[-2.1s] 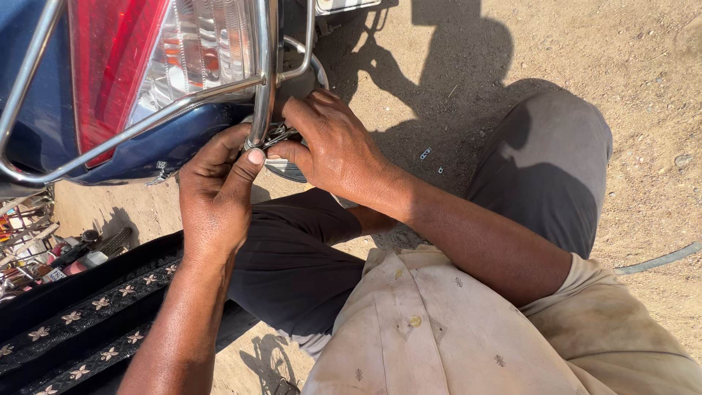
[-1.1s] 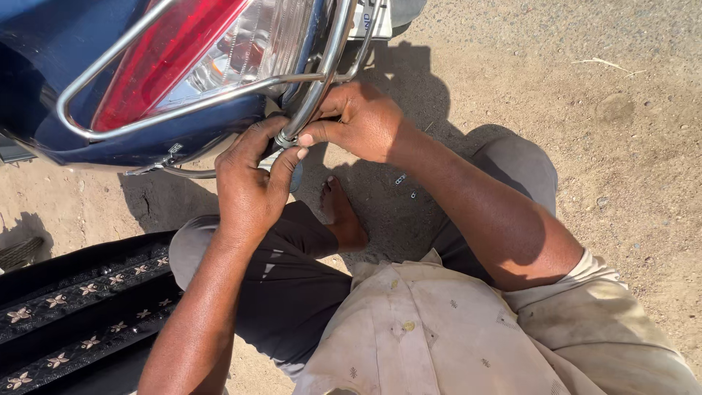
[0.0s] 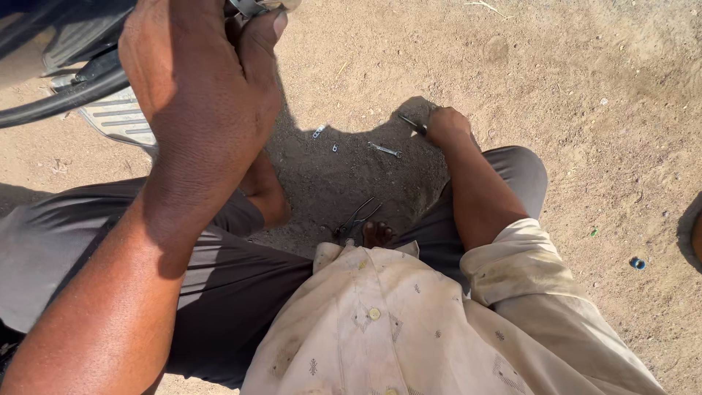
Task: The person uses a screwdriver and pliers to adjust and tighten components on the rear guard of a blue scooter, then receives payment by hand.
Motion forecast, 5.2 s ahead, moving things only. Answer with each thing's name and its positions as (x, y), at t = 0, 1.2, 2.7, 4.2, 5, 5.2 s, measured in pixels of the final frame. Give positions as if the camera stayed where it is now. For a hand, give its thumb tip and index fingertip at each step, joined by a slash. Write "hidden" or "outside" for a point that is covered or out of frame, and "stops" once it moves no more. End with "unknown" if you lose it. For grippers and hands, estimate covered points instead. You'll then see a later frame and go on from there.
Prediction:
silver metal pliers: (355, 221) (364, 122) outside outside outside outside
left hand: (261, 29)/(242, 9) (272, 14)/outside (275, 26)/outside (257, 58)/(212, 3) (265, 46)/(233, 4) (265, 48)/(240, 4)
right hand: (428, 128)/(433, 121) (370, 133)/(363, 131) outside outside outside outside

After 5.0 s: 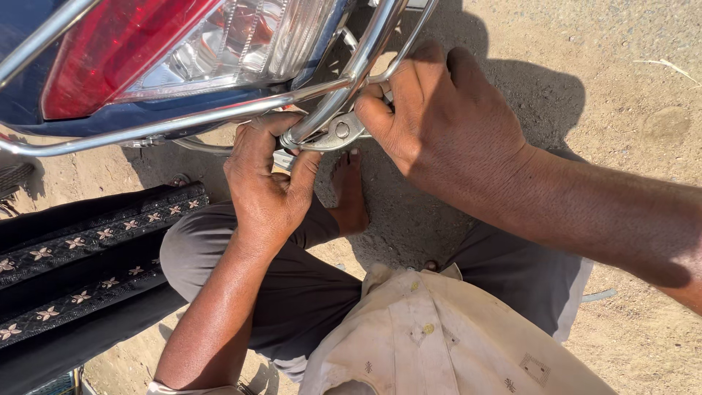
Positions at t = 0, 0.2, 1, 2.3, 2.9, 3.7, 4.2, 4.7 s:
silver metal pliers: (349, 126) (363, 119) (483, 82) (476, 46) outside outside (479, 3) outside
left hand: (320, 147)/(299, 123) (319, 149)/(303, 124) (334, 133)/(300, 95) (324, 167)/(328, 160) (342, 117)/(325, 101) (355, 107)/(334, 98) (351, 123)/(327, 108) (345, 117)/(322, 103)
right hand: (390, 110)/(384, 91) (396, 114)/(379, 92) (415, 154)/(436, 148) (332, 130)/(311, 113) (339, 120)/(319, 109) (342, 124)/(309, 108) (342, 118)/(317, 109) (333, 115)/(313, 110)

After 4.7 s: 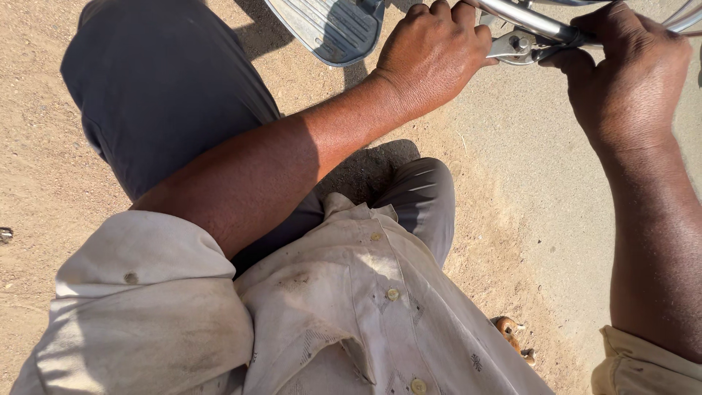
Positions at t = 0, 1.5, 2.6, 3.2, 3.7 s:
silver metal pliers: (507, 46) (363, 168) stops
left hand: (487, 58)/(464, 30) (507, 69)/(484, 95) (505, 81)/(502, 76) (543, 58)/(535, 34) (560, 62)/(575, 33)
right hand: (565, 53)/(585, 40) (390, 148)/(385, 148) (358, 140)/(360, 133) (546, 39)/(546, 30) (542, 38)/(533, 28)

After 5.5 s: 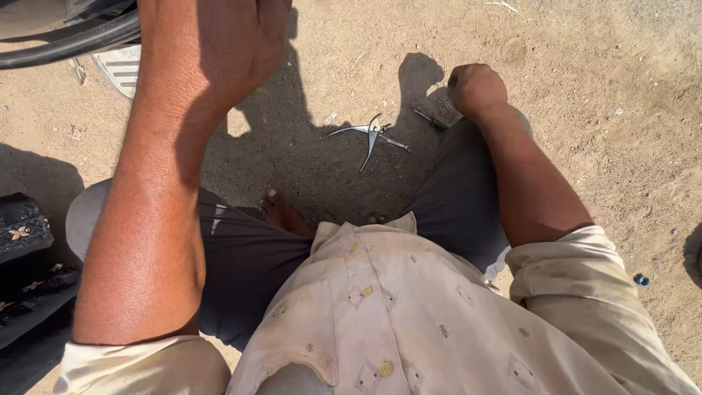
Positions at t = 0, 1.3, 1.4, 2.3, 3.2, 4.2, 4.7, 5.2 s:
dark-handled screwdriver: (433, 121) (327, 31) (333, 30) (353, 29) (346, 42) (361, 32) (354, 33) (359, 29)
right hand: (453, 86)/(455, 85) (331, 92)/(320, 24) (334, 89)/(326, 24) (334, 58)/(356, 61) (322, 71)/(352, 57) (323, 50)/(340, 72) (318, 46)/(340, 67) (327, 62)/(350, 74)

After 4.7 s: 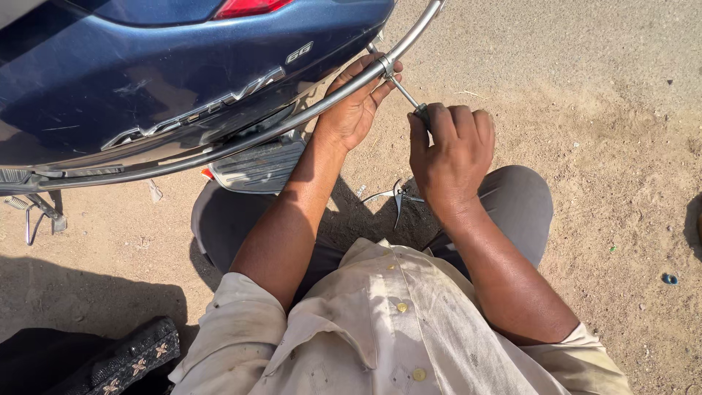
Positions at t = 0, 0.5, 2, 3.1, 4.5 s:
right hand: (407, 116)/(415, 128) (408, 127)/(422, 131) (406, 126)/(428, 120) stops

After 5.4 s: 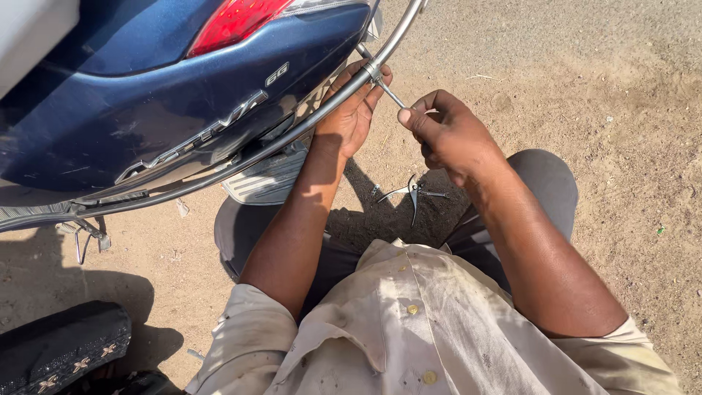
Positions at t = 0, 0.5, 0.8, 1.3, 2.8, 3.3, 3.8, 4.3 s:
right hand: (404, 112)/(412, 123) (414, 94)/(412, 118) (404, 127)/(418, 122) (410, 106)/(401, 125) (406, 123)/(425, 113) (415, 95)/(414, 113) (397, 118)/(419, 121) (408, 120)/(427, 113)

